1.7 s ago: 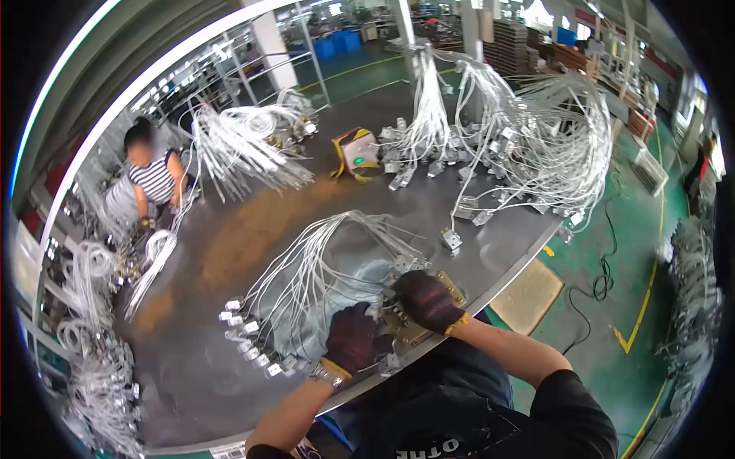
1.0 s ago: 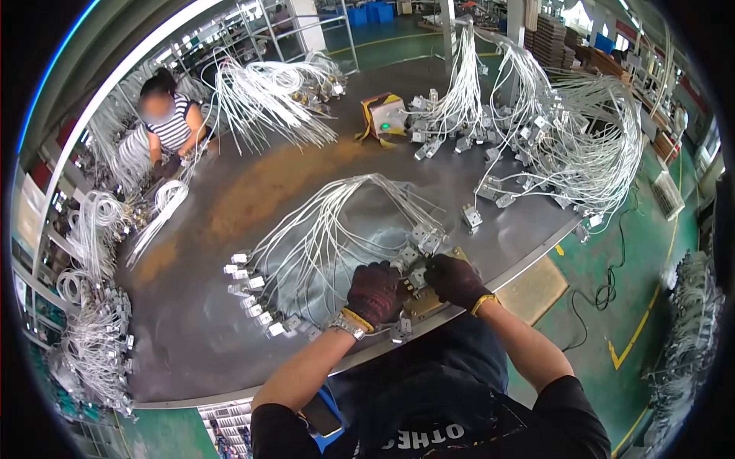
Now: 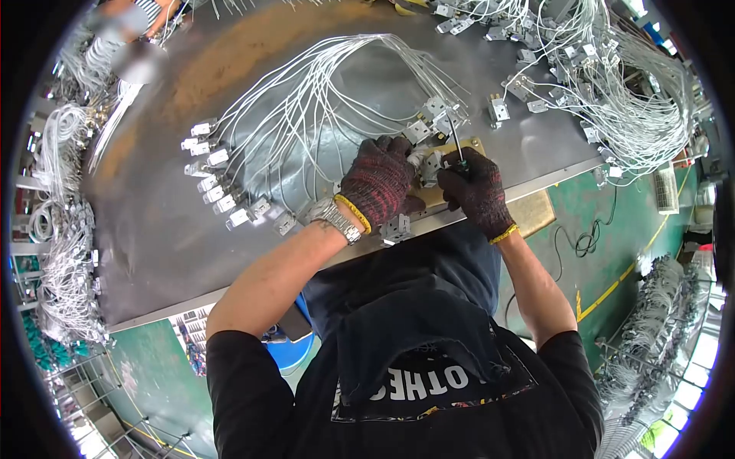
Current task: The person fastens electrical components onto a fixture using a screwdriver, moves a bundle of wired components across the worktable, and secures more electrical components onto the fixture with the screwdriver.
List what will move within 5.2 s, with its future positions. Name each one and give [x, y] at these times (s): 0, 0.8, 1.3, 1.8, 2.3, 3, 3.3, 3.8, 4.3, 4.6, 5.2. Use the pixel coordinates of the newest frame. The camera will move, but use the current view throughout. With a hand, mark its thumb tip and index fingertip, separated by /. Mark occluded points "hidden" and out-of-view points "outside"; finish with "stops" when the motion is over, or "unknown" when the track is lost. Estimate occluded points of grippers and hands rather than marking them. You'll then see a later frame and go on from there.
screwdriver: [462, 161] [448, 174] [432, 181] [470, 188] [471, 194] [469, 190] [476, 187] [447, 150] [434, 146] [437, 149] [442, 156]
metal socket with white wire: [430, 166] [426, 159] [426, 162] [438, 174] [437, 173] [439, 168] [439, 173] [398, 180] hidden hidden hidden
metal socket with white wire: hidden hidden hidden hidden [421, 133] [421, 133] [421, 133] [421, 133] [416, 134] [412, 139] [418, 156]
left hand: [419, 205]/[410, 164] [425, 191]/[409, 170] [427, 188]/[426, 174] [442, 190]/[432, 172] [439, 187]/[436, 164] [442, 188]/[437, 162] [445, 190]/[434, 165] [416, 209]/[386, 190] [406, 166]/[383, 151] [410, 158]/[399, 152] [420, 176]/[392, 169]
right hand: [440, 174]/[444, 167] [438, 187]/[442, 175] [439, 196]/[438, 176] [475, 205]/[468, 179] [494, 217]/[483, 198] [491, 213]/[478, 194] [491, 213]/[482, 189] [444, 168]/[442, 155] [425, 164]/[427, 149] [424, 158]/[426, 140] [435, 166]/[427, 154]

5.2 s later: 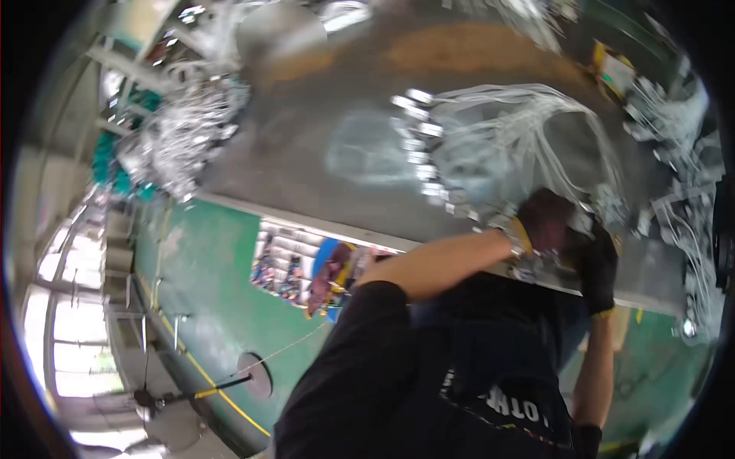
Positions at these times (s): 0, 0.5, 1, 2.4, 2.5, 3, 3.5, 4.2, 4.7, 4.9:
screwdriver: [600, 233] [602, 240] [596, 247] [603, 269] [603, 270] [601, 270] [604, 267] [598, 284] [620, 209] [607, 209]
metal socket with white wire: [582, 223] [584, 231] [579, 235] [586, 243] [587, 243] [587, 244] [590, 243] [573, 243] hidden hidden
metal socket with white wire: hidden hidden hidden hidden hidden [612, 195] [612, 195] [612, 195] [612, 195] [594, 202]
left hand: [579, 239]/[562, 221] [561, 254]/[561, 233] [562, 258]/[567, 231] [576, 254]/[586, 236] [577, 254]/[587, 235] [578, 251]/[587, 237] [581, 254]/[587, 236] [574, 268]/[576, 237] [563, 244]/[560, 220] [574, 236]/[565, 210]
right hand: [589, 238]/[586, 225] [590, 250]/[590, 240] [584, 262]/[586, 246] [609, 297]/[610, 277] [608, 297]/[609, 277] [606, 295]/[607, 275] [609, 289]/[609, 271] [590, 300]/[594, 282] [609, 212]/[617, 199] [595, 217]/[597, 212]

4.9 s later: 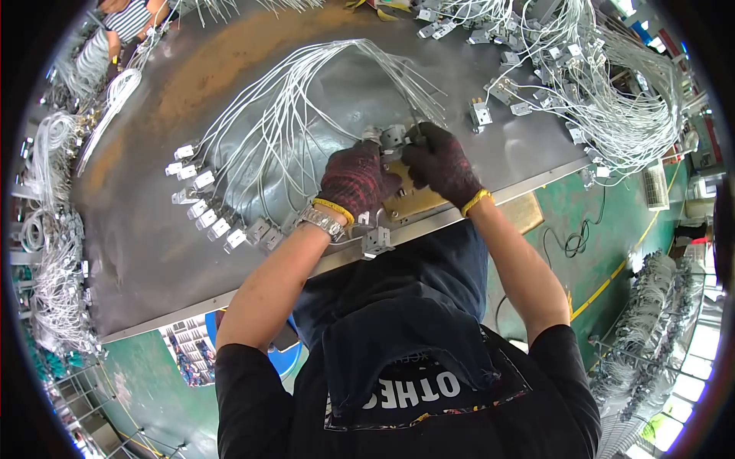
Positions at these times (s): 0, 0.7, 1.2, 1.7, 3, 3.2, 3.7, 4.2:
screwdriver: [418, 133] [440, 175] [437, 176] [423, 188] [444, 196] [442, 195] [442, 193] [448, 200]
metal socket with white wire: [393, 138] [411, 176] [409, 175] [402, 175] [417, 174] [416, 173] [418, 172] [411, 166]
left hand: [396, 182]/[373, 161] [396, 210]/[387, 185] [401, 200]/[393, 175] [391, 195]/[387, 178] [402, 198]/[405, 172] [405, 201]/[407, 172] [404, 185]/[410, 171] [408, 193]/[407, 159]
right hand: [406, 150]/[408, 142] [420, 191]/[426, 187] [419, 195]/[424, 187] [415, 201]/[416, 189] [468, 219]/[456, 199] [466, 218]/[453, 198] [465, 216]/[453, 197] [460, 228]/[456, 197]

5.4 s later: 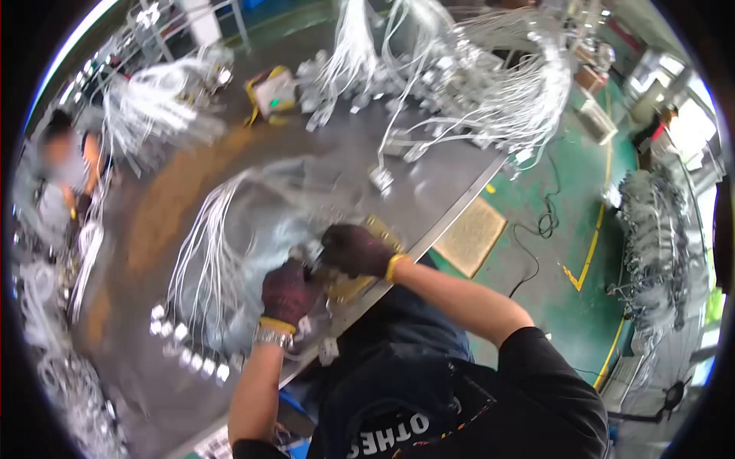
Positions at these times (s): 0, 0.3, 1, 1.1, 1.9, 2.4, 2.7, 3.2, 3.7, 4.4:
screwdriver: [350, 263] [347, 259] [346, 257] [344, 258] [341, 278] [363, 276] [359, 279] [360, 280] [360, 278] [385, 308]
metal socket with white wire: [312, 250] [328, 270] [331, 270] [330, 271] [331, 271] [341, 268] [343, 267] [345, 265] [344, 263] [331, 271]
left hand: [323, 275]/[302, 270] [323, 308]/[313, 296] [339, 291]/[321, 282] [336, 288]/[321, 280] [346, 288]/[330, 276] [348, 283]/[336, 263] [348, 283]/[336, 262] [348, 281]/[337, 263] [348, 279]/[335, 264] [344, 290]/[325, 263]
right hand: [327, 255]/[328, 250] [341, 280]/[340, 271] [343, 276]/[345, 262] [342, 277]/[343, 263] [350, 289]/[343, 276] [388, 286]/[371, 273] [383, 288]/[368, 276] [382, 287]/[368, 275] [383, 286]/[369, 275] [394, 326]/[384, 312]

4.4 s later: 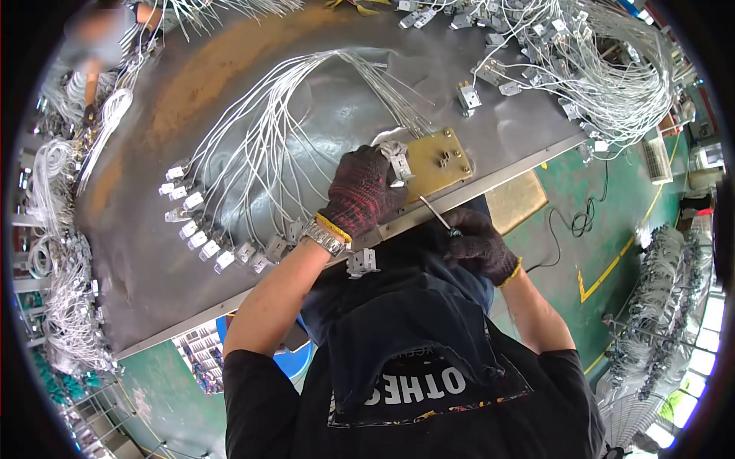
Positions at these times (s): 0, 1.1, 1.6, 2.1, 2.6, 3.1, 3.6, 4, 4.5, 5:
screwdriver: [447, 226] [440, 243] [574, 195] [643, 165] hidden hidden hidden hidden hidden hidden
bundle of white wired components: [266, 123] [261, 147] [91, 205] hidden hidden hidden hidden hidden hidden hidden
large bundle of white wired components: [626, 90] [626, 90] [626, 90] [626, 90] [626, 90] [608, 83] [618, 85] [562, 40] [539, 17] [552, 18]
left hand: [405, 192]/[393, 156] [280, 128]/[250, 112] [48, 224]/[37, 251] [296, 137]/[258, 108] [500, 155]/[496, 116] [510, 161]/[506, 128] [508, 164]/[518, 133] [506, 164]/[514, 139] [473, 125]/[468, 86] [602, 125]/[620, 80]
right hand: [452, 249]/[442, 231] [445, 257]/[435, 250] [494, 224]/[482, 214] [634, 163]/[635, 160] [633, 102]/[630, 93] [643, 106]/[641, 94] [634, 123]/[641, 105] [592, 92]/[603, 77] [575, 59]/[587, 56] [601, 127]/[610, 106]

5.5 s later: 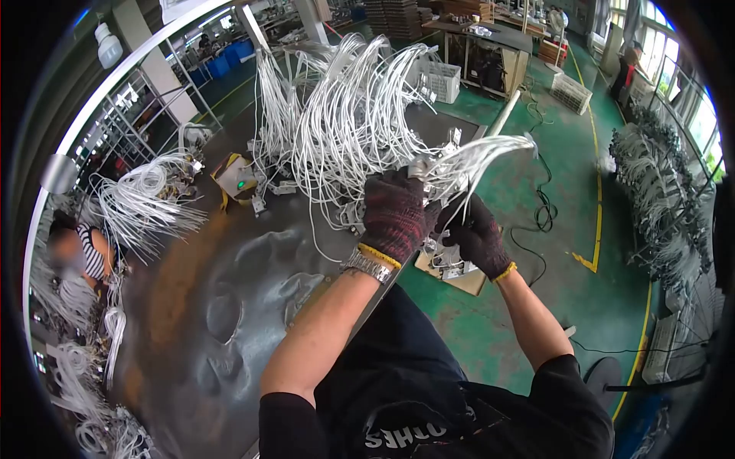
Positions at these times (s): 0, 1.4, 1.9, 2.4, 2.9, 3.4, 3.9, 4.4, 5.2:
screwdriver: hidden hidden hidden hidden hidden [297, 310] [359, 369] [355, 365] [335, 366]
bundle of white wired components: [462, 178] [499, 237] [504, 225] [451, 312] [248, 352] [235, 333] [224, 327] [240, 323] [240, 323]
left hand: [435, 201]/[418, 158] [385, 219]/[384, 207] [346, 235]/[348, 227] [452, 377]/[440, 280] [221, 371]/[216, 342] [216, 367]/[213, 367] [267, 332]/[247, 332] [277, 382]/[250, 370] outside
right hand: [451, 229]/[447, 209] [594, 203]/[569, 182] [625, 183]/[595, 185] [588, 235]/[505, 220] [146, 360]/[155, 327] [290, 331]/[291, 329] [366, 392]/[354, 379] [366, 385]/[356, 378] [361, 389]/[352, 383]

